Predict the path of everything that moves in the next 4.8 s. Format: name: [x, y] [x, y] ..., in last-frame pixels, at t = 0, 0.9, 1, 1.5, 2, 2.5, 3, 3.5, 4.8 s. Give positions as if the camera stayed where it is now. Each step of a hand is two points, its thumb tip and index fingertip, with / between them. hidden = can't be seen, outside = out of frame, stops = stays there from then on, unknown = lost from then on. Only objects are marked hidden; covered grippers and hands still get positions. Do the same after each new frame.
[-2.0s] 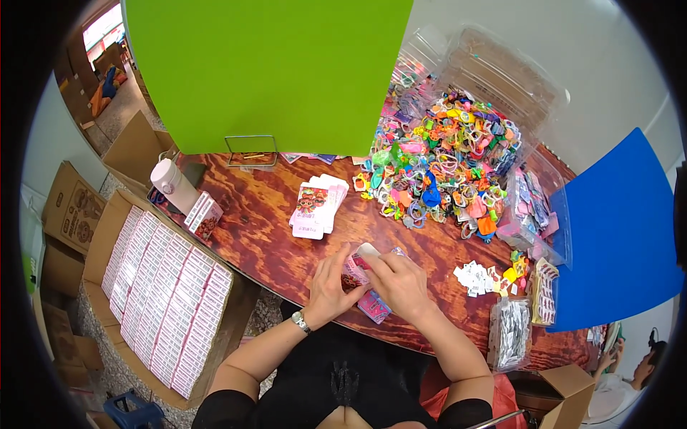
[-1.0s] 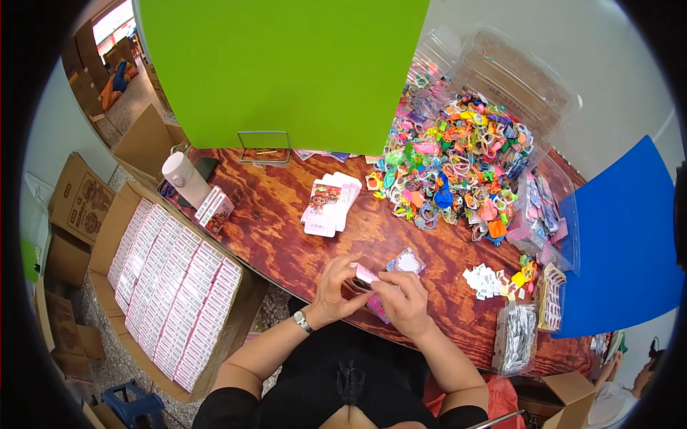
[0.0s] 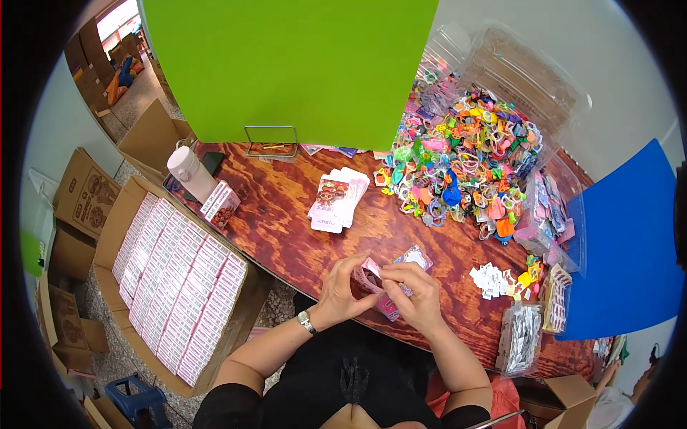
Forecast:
pink printed carton: [367, 277] [368, 271] [367, 271] [369, 270] [366, 270] [346, 264] [228, 201] [231, 202] [228, 213]
pink printed carton: [330, 203] [330, 203] [330, 203] [330, 203] [330, 203] [330, 203] [326, 203] [332, 203] [363, 262]
left hand: [378, 293]/[363, 257] [374, 288]/[352, 240] [374, 288]/[350, 240] [372, 291]/[354, 246] [369, 291]/[353, 249] [348, 284]/[336, 242] [238, 213]/[233, 189] [236, 216]/[229, 188] [368, 279]/[354, 245]
right hand: [384, 284]/[383, 272] [382, 280]/[382, 265] [380, 282]/[382, 264] [375, 285]/[377, 257] [371, 286]/[370, 257] [352, 279]/[350, 250] [334, 237]/[333, 205] [342, 235]/[334, 220] [370, 275]/[374, 265]

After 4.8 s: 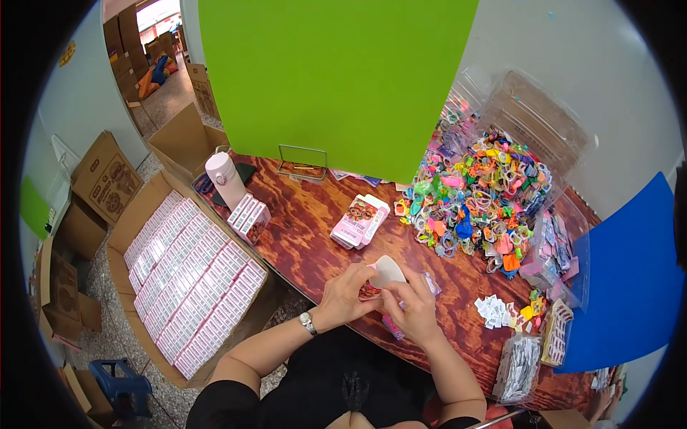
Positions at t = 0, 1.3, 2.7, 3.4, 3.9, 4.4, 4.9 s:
blue and pink card packet: [429, 284] [429, 284] [420, 290] [395, 278] hidden hidden hidden
blue toy bracelet: hidden hidden hidden hidden hidden [455, 249] [454, 305]
left hand: [381, 297]/[372, 264] [375, 297]/[360, 252] [374, 303]/[363, 264] [381, 303]/[365, 272] [376, 304]/[362, 268] [376, 306]/[362, 270] [381, 303]/[368, 266]
right hand: [384, 292]/[388, 283] [386, 291]/[387, 276] [426, 289]/[442, 281] [414, 281]/[416, 272] [432, 262]/[439, 251] [451, 253]/[458, 253] [474, 243]/[471, 241]

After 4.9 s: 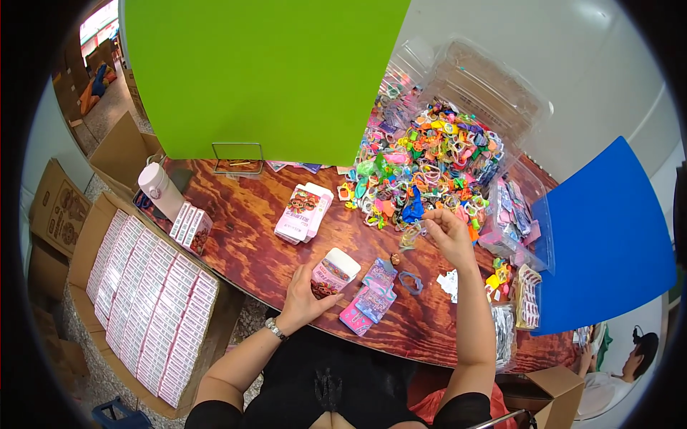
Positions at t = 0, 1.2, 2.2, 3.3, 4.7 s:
pink printed carton: [333, 275] [338, 275] [357, 297] [332, 274] [343, 279]
translucent toy bracelet: [412, 233] [351, 263] hidden hidden hidden
small white paper slip: hidden hidden hidden [473, 281] [451, 274]
left hand: [340, 296]/[319, 259] [347, 295]/[329, 249] [353, 314]/[340, 278] [338, 298]/[319, 251] [350, 301]/[333, 254]
right hand: [427, 221]/[424, 219] [360, 267]/[356, 255] [369, 316]/[377, 307] [471, 288]/[480, 279] [456, 277]/[456, 274]

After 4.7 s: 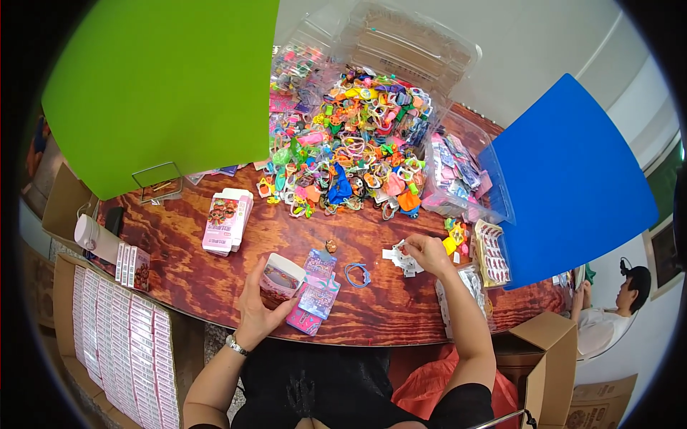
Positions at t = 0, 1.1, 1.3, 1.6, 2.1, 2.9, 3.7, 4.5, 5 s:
pink printed carton: [279, 281] [282, 281] [282, 279] [283, 283] [280, 288] [278, 287] [263, 293] [145, 261] [139, 273]
left hand: [294, 302]/[261, 258] [303, 293]/[275, 257] [304, 295]/[270, 260] [303, 297]/[279, 269] [301, 299]/[272, 265] [295, 300]/[259, 256] [284, 300]/[247, 259] [153, 268]/[132, 247] [158, 266]/[133, 246]
right hand: [406, 247]/[406, 245] [306, 280]/[302, 271] [309, 283]/[308, 270] [304, 286]/[300, 275] [303, 289]/[300, 279] [298, 287]/[291, 277] [280, 292]/[269, 270] [236, 253]/[232, 224] [236, 251]/[231, 239]

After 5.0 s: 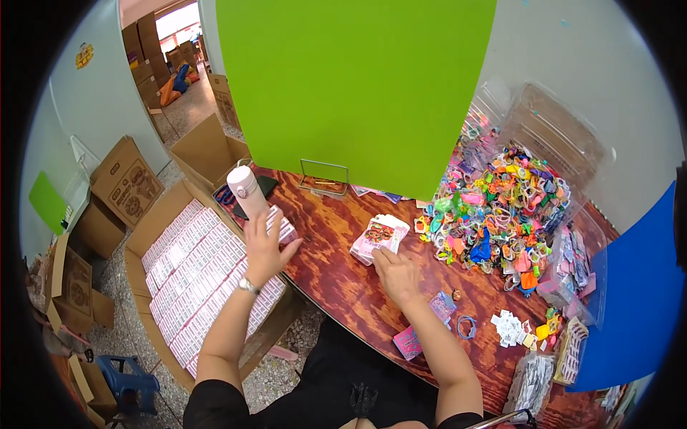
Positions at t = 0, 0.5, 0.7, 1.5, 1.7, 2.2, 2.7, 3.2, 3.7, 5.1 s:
pink printed carton: [375, 240] [386, 271] [392, 276] [408, 306] [407, 306] [407, 305] [405, 304] [398, 315] [391, 297] [399, 296]
blue toy bracelet: [466, 327] [466, 327] [466, 327] [466, 327] [466, 327] [466, 327] [466, 327] [466, 327] [460, 314] hidden
left hand: [298, 243]/[284, 216] [400, 290]/[383, 261] [405, 301]/[384, 265] [405, 319]/[406, 293] [404, 320]/[404, 281] [401, 320]/[397, 276] [399, 319]/[395, 275] [400, 338]/[394, 280] [394, 325]/[387, 280] [405, 316]/[390, 280]
right hand: [375, 265]/[376, 253] [389, 325]/[380, 315] [399, 324]/[396, 315] [424, 302]/[419, 297] [412, 306]/[415, 298] [413, 311]/[415, 301] [409, 315]/[418, 294] [414, 315]/[413, 302] [461, 308]/[467, 302] [451, 304]/[455, 291]

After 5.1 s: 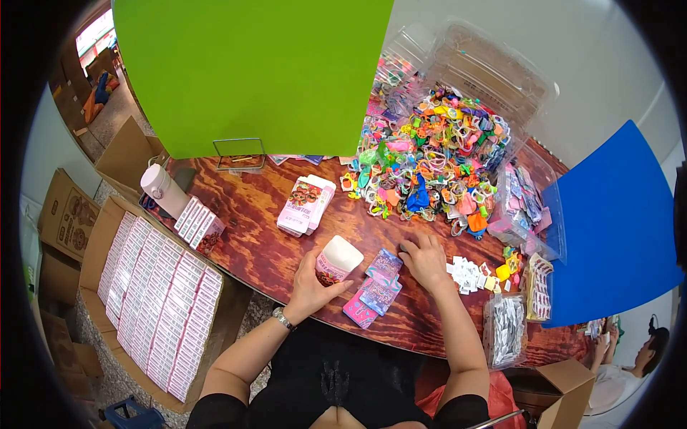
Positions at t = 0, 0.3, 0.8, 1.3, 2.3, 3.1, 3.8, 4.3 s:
blue and pink card packet: [384, 266] [386, 263] [386, 249] [356, 262] [348, 264] [352, 261] [354, 261] [359, 264]
blue toy bracelet: hidden [436, 263] [436, 263] [436, 263] [433, 262] [402, 249] [361, 252] hidden
right hand: [398, 259]/[399, 245] [384, 267]/[399, 249] [411, 239]/[411, 231] [387, 248]/[388, 242] [433, 263]/[439, 251] [407, 243]/[411, 236] [362, 250]/[367, 242] [393, 266]/[393, 251]

